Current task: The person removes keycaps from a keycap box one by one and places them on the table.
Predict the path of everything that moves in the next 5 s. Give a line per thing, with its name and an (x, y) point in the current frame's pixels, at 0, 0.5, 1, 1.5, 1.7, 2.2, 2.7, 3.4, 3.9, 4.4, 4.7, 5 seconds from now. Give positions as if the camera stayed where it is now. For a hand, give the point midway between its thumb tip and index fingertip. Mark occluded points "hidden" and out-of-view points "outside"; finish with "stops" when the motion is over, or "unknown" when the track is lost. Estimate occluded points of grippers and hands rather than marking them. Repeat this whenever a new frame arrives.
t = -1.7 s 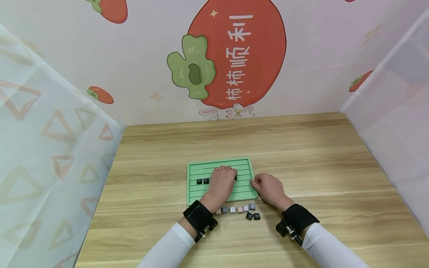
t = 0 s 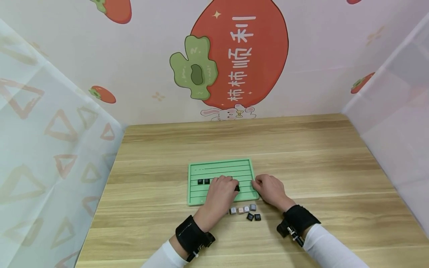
black keycap: (237, 188) (237, 194) (239, 198) (241, 204) (242, 205) (244, 212) (245, 215) (246, 218) hidden hidden hidden hidden
left hand: (235, 191) (235, 197) (237, 200) (239, 206) (239, 208) (243, 215) (241, 218) stops

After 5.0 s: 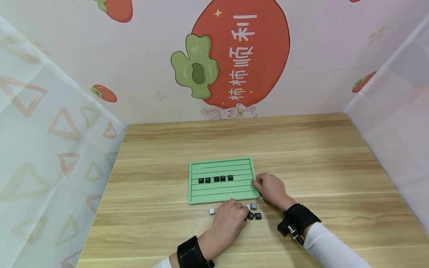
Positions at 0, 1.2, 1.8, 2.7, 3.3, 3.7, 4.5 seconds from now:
left hand: (243, 218) (237, 199) (237, 195) (231, 185) (228, 181) stops

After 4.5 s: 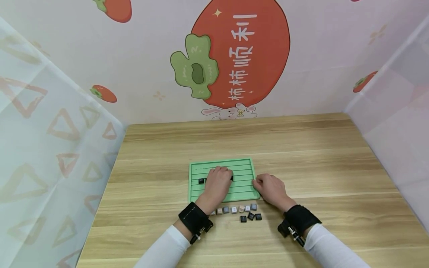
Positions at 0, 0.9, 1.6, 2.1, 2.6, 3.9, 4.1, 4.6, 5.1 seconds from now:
black keycap: (232, 178) (232, 178) (232, 183) (231, 186) (231, 191) (235, 206) (236, 210) (236, 216) (238, 219)
left hand: (229, 180) (229, 180) (230, 185) (230, 188) (229, 193) (233, 210) (233, 212) (234, 218) (234, 219)

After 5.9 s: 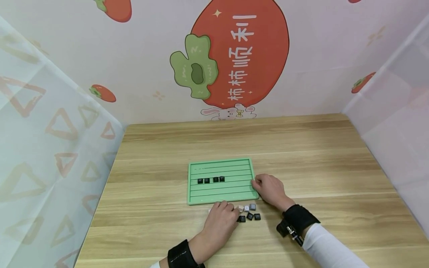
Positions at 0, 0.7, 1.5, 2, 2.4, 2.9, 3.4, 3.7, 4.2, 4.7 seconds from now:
left hand: (234, 219) (231, 205) (228, 190) (220, 182) stops

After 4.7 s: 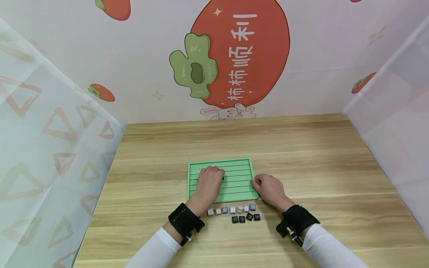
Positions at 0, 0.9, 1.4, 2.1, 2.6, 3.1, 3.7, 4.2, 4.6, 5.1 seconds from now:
black keycap: (223, 178) (225, 180) (226, 186) (227, 192) (228, 198) (229, 203) (228, 209) (228, 213) (227, 218) (227, 220)
left hand: (220, 179) (223, 182) (224, 187) (225, 194) (225, 200) (227, 206) (226, 211) (226, 216) (226, 221) (225, 222)

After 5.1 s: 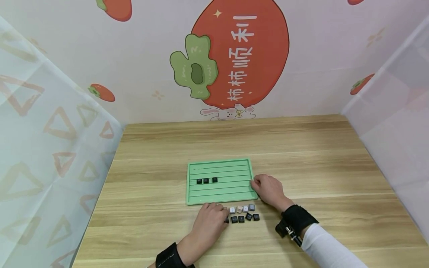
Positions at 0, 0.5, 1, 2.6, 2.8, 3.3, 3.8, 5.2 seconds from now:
left hand: (225, 222) (225, 222) (227, 220) (220, 196) (218, 191) (213, 186) (213, 181) (213, 179)

